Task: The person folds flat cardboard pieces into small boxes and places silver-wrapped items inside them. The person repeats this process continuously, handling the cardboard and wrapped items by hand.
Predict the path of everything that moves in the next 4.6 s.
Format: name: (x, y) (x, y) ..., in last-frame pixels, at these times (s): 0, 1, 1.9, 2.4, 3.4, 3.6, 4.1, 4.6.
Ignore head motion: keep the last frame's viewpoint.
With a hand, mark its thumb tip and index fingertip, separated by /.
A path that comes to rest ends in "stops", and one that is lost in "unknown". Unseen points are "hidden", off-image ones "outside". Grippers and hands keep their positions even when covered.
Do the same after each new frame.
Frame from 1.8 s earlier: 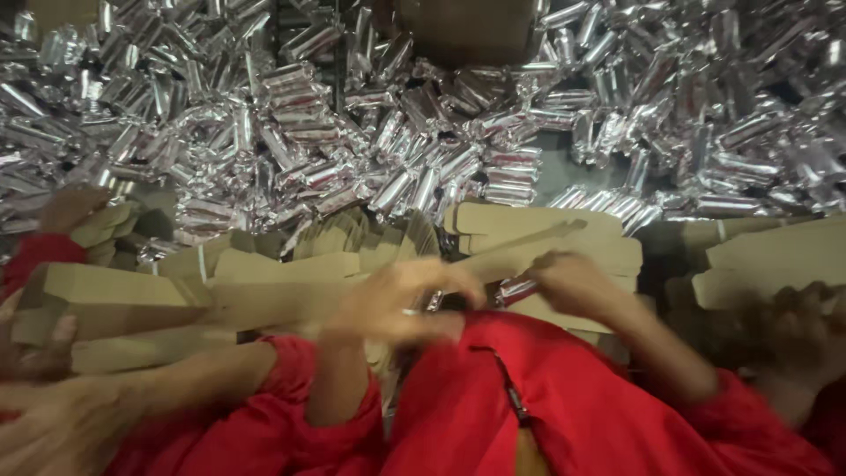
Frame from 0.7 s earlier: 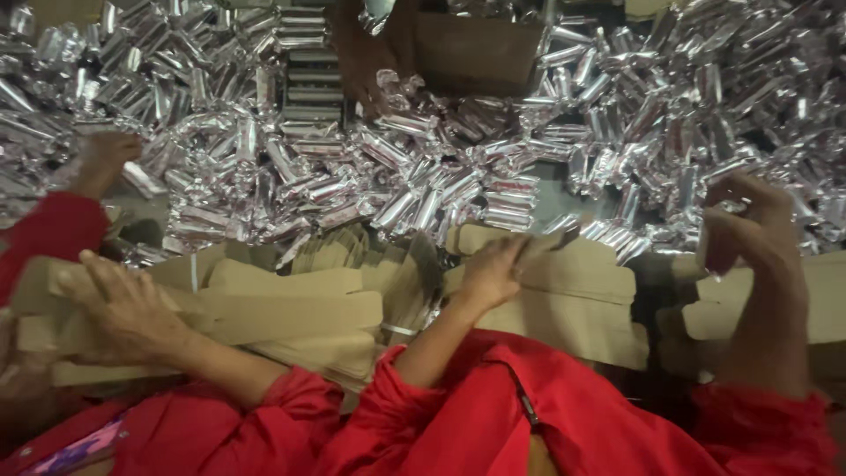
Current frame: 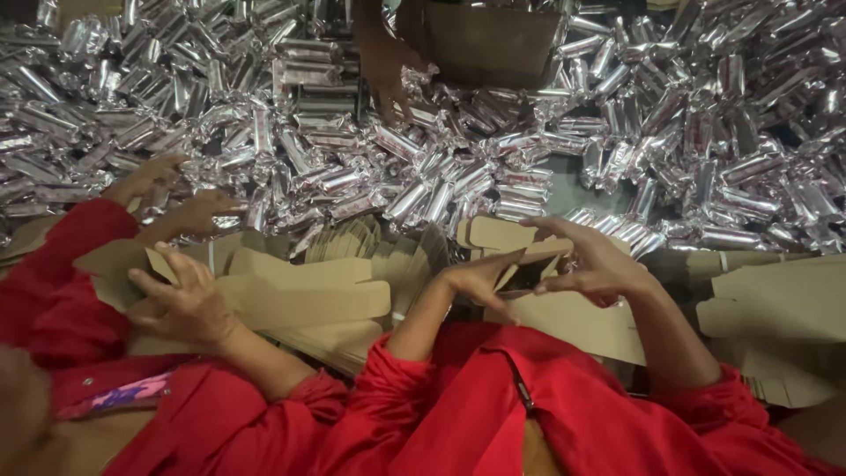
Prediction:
small brown cardboard box: (521, 268) (520, 254) (527, 245) (522, 249) (514, 245) stops
bunch of silver-wrapped items: (562, 262) (518, 258) (520, 255) (521, 255) hidden hidden hidden hidden
left hand: (513, 319)/(542, 252) (527, 294)/(536, 243) (538, 281)/(516, 227) (531, 277)/(516, 247) (536, 279)/(484, 226) (535, 277)/(486, 225) (535, 279)/(488, 225) (532, 282)/(496, 222)
right hand: (541, 290)/(530, 227) (524, 282)/(523, 267) (543, 272)/(530, 268) (557, 260)/(550, 236) (522, 264)/(514, 240) (517, 262)/(515, 233) (516, 250)/(518, 230) (513, 267)/(522, 259)

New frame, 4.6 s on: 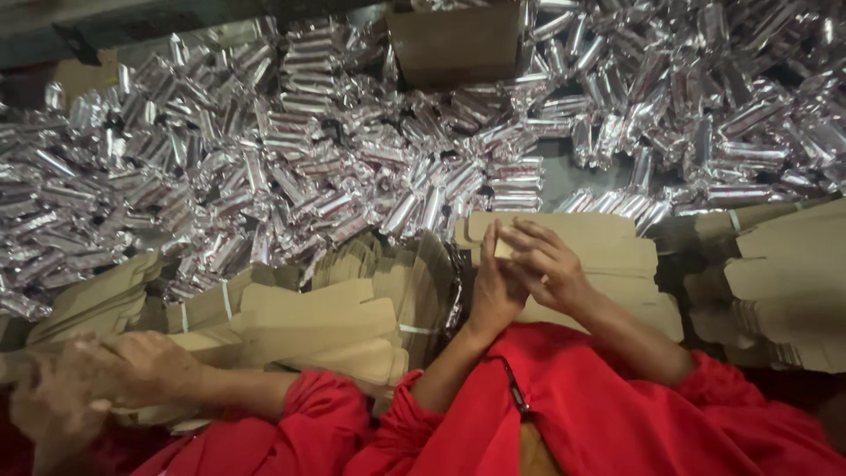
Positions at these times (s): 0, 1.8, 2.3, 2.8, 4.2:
small brown cardboard box: (508, 249) hidden outside hidden hidden
small brown cardboard box: (611, 301) (611, 301) (611, 301) (611, 301) (509, 250)
left hand: (536, 277)/(489, 223) (396, 261)/(380, 247) (467, 275)/(452, 252) (462, 291)/(449, 268) (531, 308)/(456, 245)

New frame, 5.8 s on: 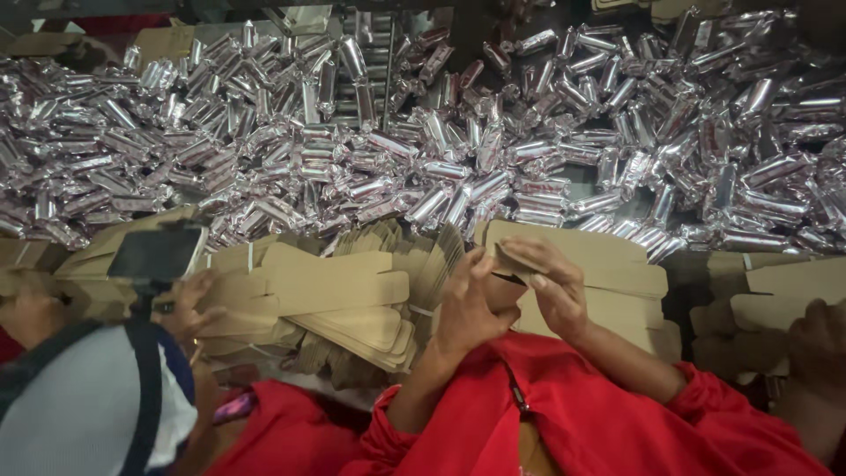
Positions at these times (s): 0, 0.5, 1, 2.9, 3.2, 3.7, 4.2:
small brown cardboard box: (508, 278) (497, 277) (502, 278) (545, 327) (546, 288) (531, 260) (530, 263)
left hand: (515, 305)/(492, 256) (520, 302)/(482, 242) (525, 303)/(490, 241) (546, 365)/(586, 283) (549, 334)/(552, 272) (536, 302)/(536, 255) (535, 306)/(537, 257)
right hand: (529, 276)/(513, 249) (515, 274)/(506, 250) (514, 277)/(511, 252) (519, 291)/(523, 294) (556, 221)/(551, 209) (573, 183)/(562, 158) (553, 164)/(548, 135)

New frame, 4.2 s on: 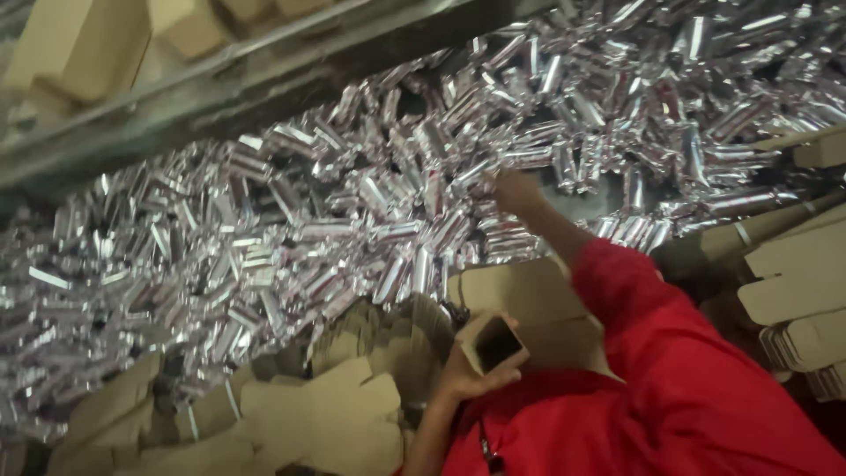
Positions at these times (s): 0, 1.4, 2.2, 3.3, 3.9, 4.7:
small brown cardboard box: (492, 344) (485, 363) (492, 361) (502, 364) (490, 372) (495, 364)
bunch of silver-wrapped items: (500, 185) (479, 367) (490, 357) hidden hidden hidden
left hand: (515, 379)/(503, 319) (511, 385)/(504, 319) (518, 369)/(465, 354) (516, 365)/(477, 345) (509, 370)/(460, 344) (512, 372)/(463, 339)
right hand: (495, 194)/(480, 168) (483, 384)/(479, 374) (521, 343)/(518, 294) (511, 364)/(481, 338) (499, 359)/(483, 347) (503, 361)/(490, 340)

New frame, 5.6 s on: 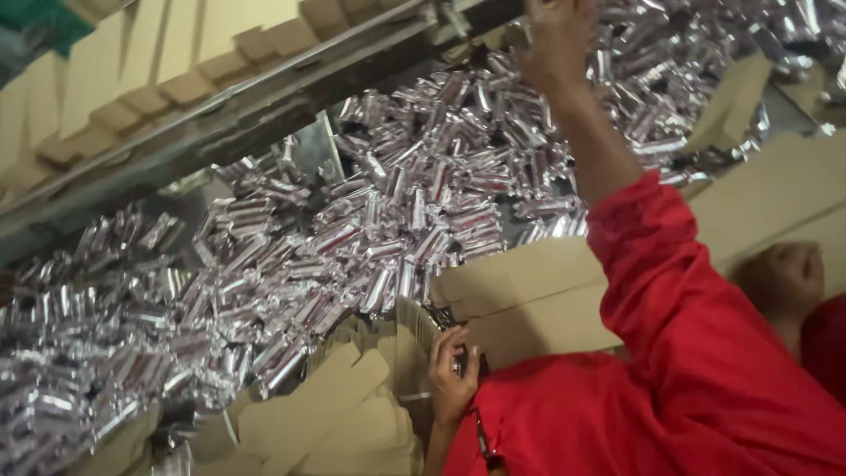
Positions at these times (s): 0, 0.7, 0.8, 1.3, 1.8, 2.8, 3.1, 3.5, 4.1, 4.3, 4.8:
small brown cardboard box: (518, 278) (518, 278) (518, 278) (518, 278) (535, 285) (464, 261) (448, 318) (480, 298) (483, 345) (504, 323) (492, 339)
left hand: (472, 348)/(462, 331) (487, 351)/(483, 334) (489, 351)/(486, 335) (479, 358)/(475, 340) (482, 360)/(480, 344) (475, 355)/(448, 325) (514, 361)/(435, 290) (519, 331)/(433, 297) (523, 358)/(463, 316) (519, 360)/(463, 327) (511, 371)/(467, 337)

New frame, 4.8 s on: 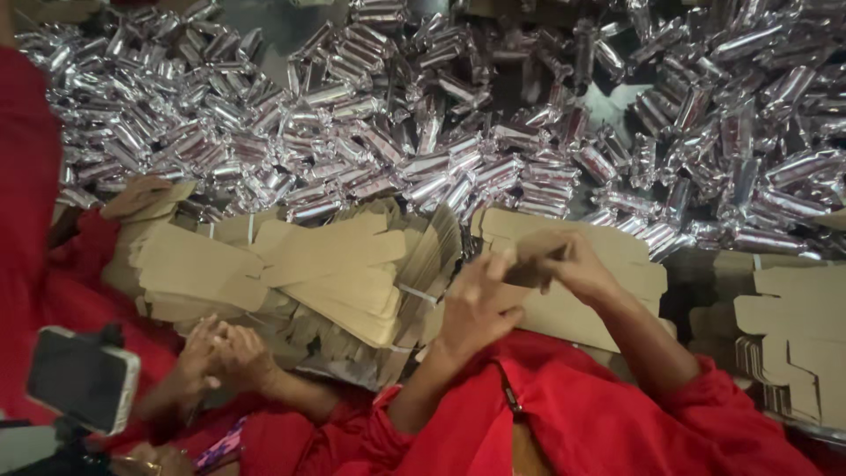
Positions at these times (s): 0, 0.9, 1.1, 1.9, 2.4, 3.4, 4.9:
small brown cardboard box: (509, 275) (486, 289) (485, 292) (529, 315) (494, 269) (494, 256) (501, 261)
bunch of silver-wrapped items: hidden hidden hidden hidden hidden (520, 149) (552, 242)
left hand: (521, 307)/(501, 254) (510, 305)/(480, 253) (507, 306)/(483, 250) (541, 364)/(570, 294) (474, 202)/(460, 150) (504, 266)/(500, 222) (508, 275)/(503, 243)
right hand: (545, 266)/(533, 257) (501, 281)/(494, 260) (497, 294)/(490, 271) (505, 254)/(499, 247) (607, 146)/(608, 125) (518, 164)/(510, 131) (542, 263)/(529, 235)

